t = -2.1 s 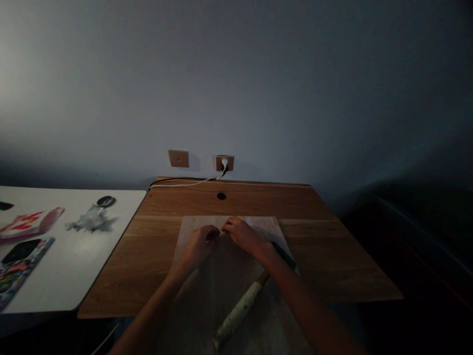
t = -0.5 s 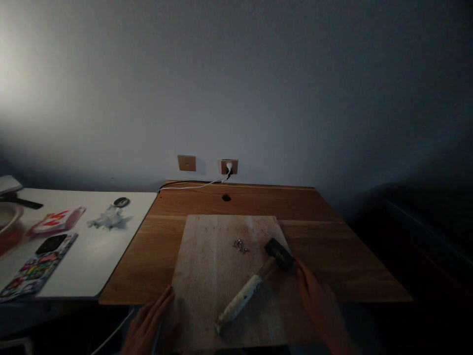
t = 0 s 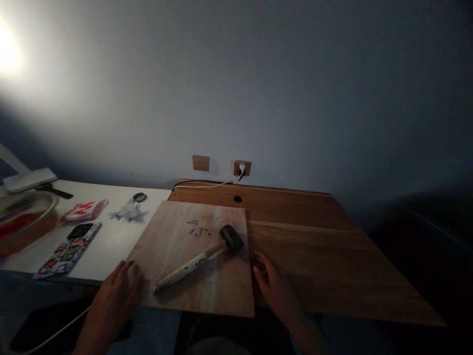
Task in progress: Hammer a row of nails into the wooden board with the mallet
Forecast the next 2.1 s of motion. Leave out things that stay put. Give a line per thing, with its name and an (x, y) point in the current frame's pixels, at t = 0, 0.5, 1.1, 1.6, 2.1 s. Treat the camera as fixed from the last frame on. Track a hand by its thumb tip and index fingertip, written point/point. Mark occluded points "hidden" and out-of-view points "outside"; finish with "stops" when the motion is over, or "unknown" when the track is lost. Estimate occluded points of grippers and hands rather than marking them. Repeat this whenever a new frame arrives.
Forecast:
square wooden board: (195, 250) (199, 252) (255, 276) stops
mallet with black head and white handle: (204, 256) (204, 256) (204, 256) (204, 256) (316, 295)
left hand: (133, 283)/(138, 272) (140, 269)/(137, 262) (195, 288)/(199, 281) (238, 254)/(247, 247) (242, 253)/(252, 246)
right hand: (256, 268)/(252, 254) (256, 274)/(252, 258) (336, 299)/(333, 288) (287, 283)/(280, 272) (317, 300)/(299, 297)

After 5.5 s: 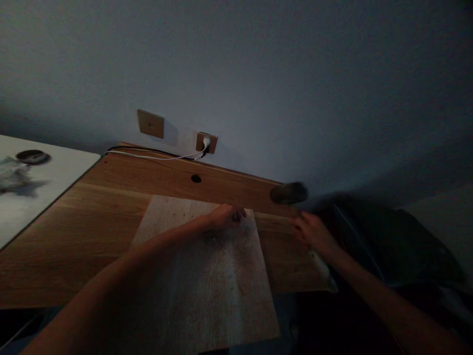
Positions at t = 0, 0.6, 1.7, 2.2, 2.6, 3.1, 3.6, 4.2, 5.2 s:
mallet with black head and white handle: (302, 226) (266, 247) (270, 244) (268, 242) (265, 242) (267, 241) (266, 242) (264, 241) (263, 252)
left hand: (235, 224)/(244, 219) (233, 223)/(242, 225) (232, 222)/(242, 213) (233, 222)/(244, 213) (233, 222)/(243, 213) (232, 222)/(242, 214) (233, 222)/(243, 214) (232, 221)/(243, 213) (217, 236)/(221, 238)
right hand: (280, 223)/(280, 222) (258, 239)/(258, 246) (257, 230)/(260, 243) (253, 230)/(256, 243) (251, 230)/(256, 244) (252, 229)/(256, 242) (251, 231)/(257, 244) (250, 231)/(254, 245) (255, 240)/(253, 247)

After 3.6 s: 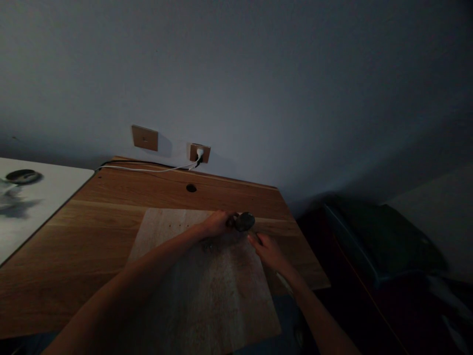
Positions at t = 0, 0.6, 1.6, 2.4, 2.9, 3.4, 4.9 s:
mallet with black head and white handle: (262, 246) (261, 246) (261, 256) (263, 257) (252, 246) (248, 246) (249, 262)
left hand: (230, 229)/(239, 220) (229, 228)/(239, 220) (215, 244)/(219, 246) (220, 226)/(226, 224) (219, 228)/(225, 226) (220, 228)/(229, 219) (195, 229)/(202, 228)
right hand: (248, 236)/(254, 249) (247, 237)/(252, 250) (252, 245)/(251, 252) (253, 245)/(252, 254) (241, 236)/(242, 248) (237, 237)/(239, 249) (237, 253)/(238, 262)

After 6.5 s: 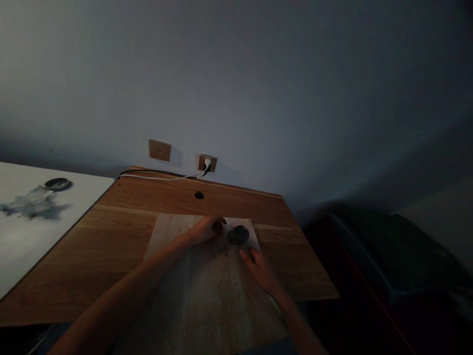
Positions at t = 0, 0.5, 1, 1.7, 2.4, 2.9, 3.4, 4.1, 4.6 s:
mallet with black head and white handle: (253, 260) (246, 250) (246, 253) (249, 263) (248, 263) (236, 249) (245, 256) (251, 265) (246, 259)
left hand: (216, 232)/(225, 225) (217, 234)/(225, 223) (203, 239)/(206, 241) (203, 230)/(208, 232) (207, 231)/(213, 230) (209, 232)/(218, 220) (208, 244)/(210, 244) (200, 230)/(206, 232) (199, 231)/(205, 230)
right hand: (241, 250)/(243, 262) (233, 240)/(235, 251) (235, 244)/(236, 256) (237, 253)/(238, 265) (236, 252)/(237, 264) (224, 239)/(226, 249) (233, 246)/(236, 257) (240, 255)/(240, 266) (233, 250)/(233, 262)

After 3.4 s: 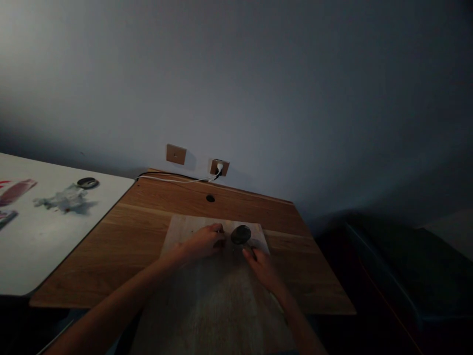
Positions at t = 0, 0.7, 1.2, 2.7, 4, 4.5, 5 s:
mallet with black head and white handle: (256, 260) (262, 271) (257, 264) (243, 264) (231, 247) (259, 257) (269, 277)
left hand: (219, 246)/(221, 246) (212, 231)/(217, 234) (211, 233)/(217, 232) (202, 231)/(208, 230) (201, 233)/(212, 218) (216, 246)/(220, 242) (230, 252)/(236, 252)
right hand: (244, 249)/(246, 261) (251, 259)/(250, 270) (245, 253)/(244, 266) (232, 256)/(235, 265) (220, 240)/(221, 248) (247, 246)/(247, 258) (256, 265)/(255, 274)

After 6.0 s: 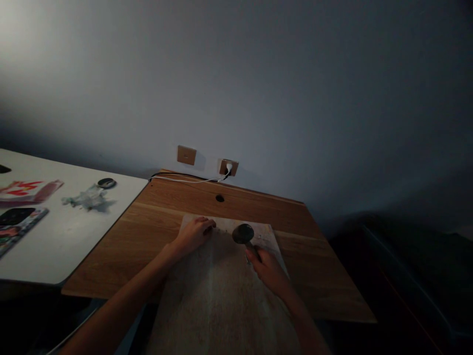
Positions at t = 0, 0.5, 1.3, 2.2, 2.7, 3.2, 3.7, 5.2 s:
square wooden board: (224, 281) (224, 281) (224, 281) (224, 281) (224, 281) (224, 281) (224, 281) (290, 273)
mallet with black head and white handle: (259, 258) (234, 245) (266, 258) (244, 260) (228, 243) (224, 247) hidden (299, 266)
left hand: (207, 231)/(215, 229) (206, 231)/(216, 218) (223, 239)/(226, 235) (200, 229)/(206, 228) (198, 231)/(206, 222) (197, 233)/(205, 215) (200, 231)/(204, 216) (251, 271)/(253, 262)
right hand: (246, 250)/(249, 262) (223, 238)/(224, 246) (252, 247)/(254, 259) (233, 254)/(235, 264) (217, 236)/(218, 245) (213, 240)/(217, 248) unknown

